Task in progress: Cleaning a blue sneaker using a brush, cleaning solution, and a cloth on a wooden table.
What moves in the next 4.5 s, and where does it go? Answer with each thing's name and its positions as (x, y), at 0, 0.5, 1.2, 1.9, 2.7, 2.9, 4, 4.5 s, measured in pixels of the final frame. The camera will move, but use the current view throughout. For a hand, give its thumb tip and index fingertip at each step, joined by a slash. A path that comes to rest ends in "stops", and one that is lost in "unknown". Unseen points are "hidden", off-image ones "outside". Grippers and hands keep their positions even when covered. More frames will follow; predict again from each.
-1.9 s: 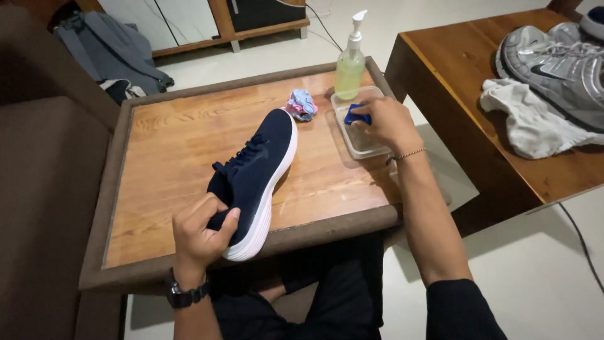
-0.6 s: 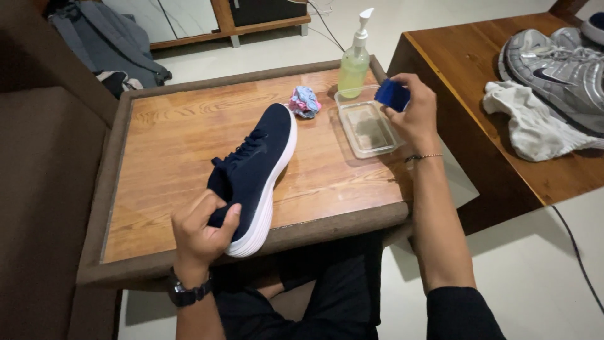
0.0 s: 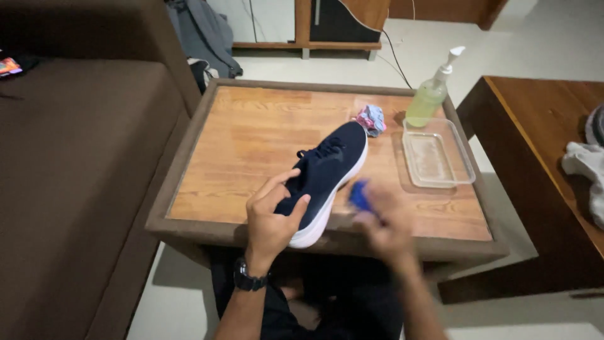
navy sneaker with white sole: (324, 176) (323, 176) (319, 179) (324, 180) (326, 177) (316, 166) (293, 156) (288, 155)
blue shoe brush: (362, 197) (347, 185) (334, 200) (366, 180) (434, 149) (448, 126) (454, 134) (471, 133)
left hand: (307, 194)/(291, 201) (306, 192)/(294, 198) (301, 189)/(286, 193) (301, 190)/(289, 192) (297, 189)/(286, 193) (288, 182)/(280, 188) (287, 185)/(268, 193) (282, 180)/(265, 191)
right hand: (357, 215)/(366, 194) (334, 194)/(337, 174) (321, 216)/(321, 195) (350, 192)/(352, 172) (418, 157)/(428, 130) (439, 141)/(447, 106) (446, 144)/(444, 124) (459, 148)/(478, 117)

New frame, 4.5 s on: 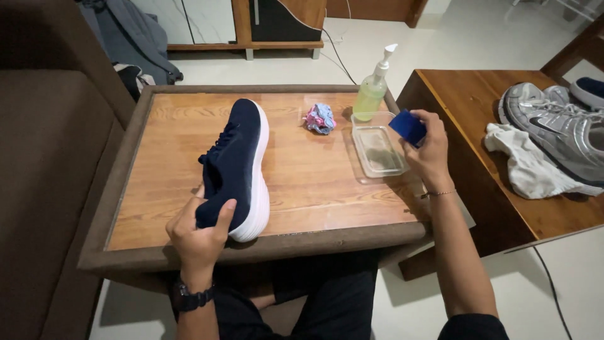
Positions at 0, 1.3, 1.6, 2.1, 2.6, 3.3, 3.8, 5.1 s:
navy sneaker with white sole: (236, 167) (247, 166) (244, 166) (246, 167) (243, 164) (245, 165) (246, 165) (250, 168)
blue shoe brush: (409, 127) (280, 197) (280, 186) (271, 195) (270, 177) (280, 129) (262, 240) (255, 231)
left hand: (232, 195)/(215, 209) (229, 195)/(219, 182) (228, 197)/(219, 182) (224, 193)/(223, 189) (215, 191)/(220, 200) (219, 190)/(222, 212) (218, 197)/(219, 189) (227, 189)/(221, 219)
right hand: (400, 142)/(413, 112) (276, 217)/(270, 206) (274, 203)/(267, 193) (269, 214)/(258, 207) (268, 196)/(258, 186) (280, 143)/(268, 131) (273, 254)/(253, 252) (267, 253)/(252, 248)

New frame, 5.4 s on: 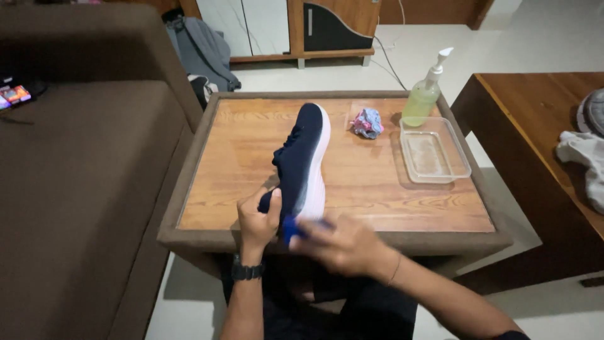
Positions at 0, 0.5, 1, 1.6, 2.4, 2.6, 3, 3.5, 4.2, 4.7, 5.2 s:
navy sneaker with white sole: (300, 166) (295, 180) (294, 177) (292, 181) (277, 177) (278, 178) (277, 175) (281, 173) (283, 171) (279, 171) (278, 170)
blue shoe brush: (303, 230) (365, 157) (338, 150) (357, 142) (375, 155) (383, 163) stops
pink and blue cloth: (366, 123) (366, 123) (366, 123) (366, 123) (366, 123) (366, 123) (347, 114) (312, 159) (268, 226) (289, 201) (254, 235)
left hand: (277, 183)/(270, 210) (269, 192)/(260, 210) (268, 195)/(267, 186) (267, 195)/(258, 205) (256, 197)/(249, 187) (258, 196)/(250, 189) (257, 192)/(250, 198) (260, 186)/(251, 206) (255, 190)/(243, 210) (254, 190)/(237, 214) (254, 187)/(240, 210)
right hand: (316, 250)/(296, 244) (358, 171)/(353, 156) (334, 168)/(326, 159) (350, 147)/(347, 125) (363, 155)/(381, 143) (359, 128)/(360, 101) (340, 126)/(335, 116) (306, 167)/(301, 152) (269, 241)/(264, 233) (279, 198)/(279, 181) (241, 258)/(241, 252)

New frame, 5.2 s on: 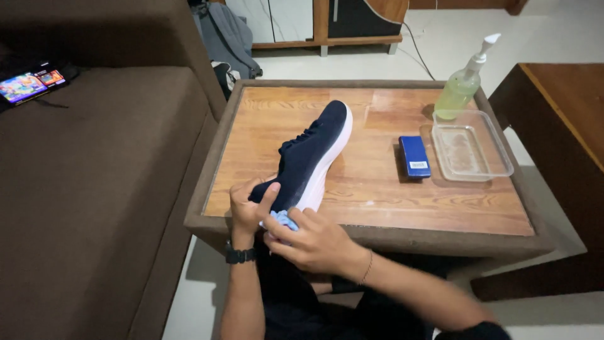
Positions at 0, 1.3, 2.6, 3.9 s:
pink and blue cloth: (281, 225) (283, 218) (323, 193) (334, 196)
left hand: (283, 177)/(269, 199) (278, 182)/(272, 197) (281, 186)/(281, 180) (280, 186)/(278, 181)
right hand: (269, 247)/(268, 241) (282, 244)/(281, 236) (321, 211)/(316, 202) (327, 208)/(318, 196)

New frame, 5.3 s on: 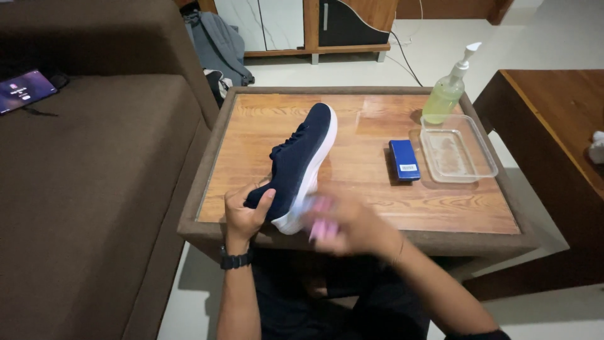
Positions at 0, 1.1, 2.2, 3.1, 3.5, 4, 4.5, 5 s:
navy sneaker with white sole: (297, 165) (296, 169) (307, 175) (298, 173) (288, 156) (289, 179) (305, 182) (305, 184)
pink and blue cloth: (317, 218) (326, 157) (414, 251) (383, 174) (432, 222) (421, 225) (388, 172) (341, 136)
left hand: (274, 187)/(272, 191) (277, 183)/(263, 206) (268, 177)/(251, 182) (265, 178)/(249, 170) (274, 115)/(259, 126) (299, 147)/(287, 153) (304, 150)/(295, 165) (315, 153)/(298, 161)
right hand: (311, 235)/(302, 217) (320, 170)/(312, 139) (406, 260)/(409, 234) (381, 192)/(375, 177) (436, 236)/(444, 208) (433, 237)/(443, 201) (396, 177)/(404, 155) (331, 139)/(335, 128)

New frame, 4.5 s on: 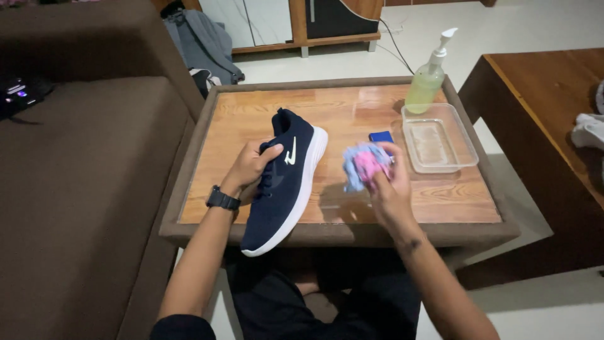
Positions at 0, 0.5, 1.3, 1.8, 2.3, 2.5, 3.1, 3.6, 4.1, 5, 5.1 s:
navy sneaker with white sole: (284, 179) (283, 181) (284, 178) (269, 172) (258, 161) (260, 160) (277, 136) (294, 151) (329, 135) (296, 124) (298, 126)
blue shoe brush: (382, 144) (382, 144) (382, 144) (382, 144) (382, 144) (387, 139) (439, 120) (438, 122) (459, 100) (316, 135) (307, 156)
pink and blue cloth: (366, 165) (319, 131) (248, 273) (365, 102) (365, 108) stops
left hand: (281, 146)/(273, 162) (291, 149)/(276, 159) (287, 149)/(265, 159) (264, 136)/(239, 154) (256, 138)/(237, 144) (244, 148)/(232, 117) (272, 163)/(250, 168) (310, 183)/(292, 169) (322, 161)/(314, 163) (287, 153)/(271, 160) (288, 153)/(272, 160)
right hand: (373, 170)/(381, 147) (308, 134)/(312, 123) (238, 296)/(239, 282) (357, 102)/(357, 97) (365, 143)/(365, 120) (364, 149)/(368, 126) (430, 135)/(429, 115) (430, 139)/(425, 119) (455, 113)/(455, 87) (323, 156)/(315, 141) (321, 153)/(314, 141)

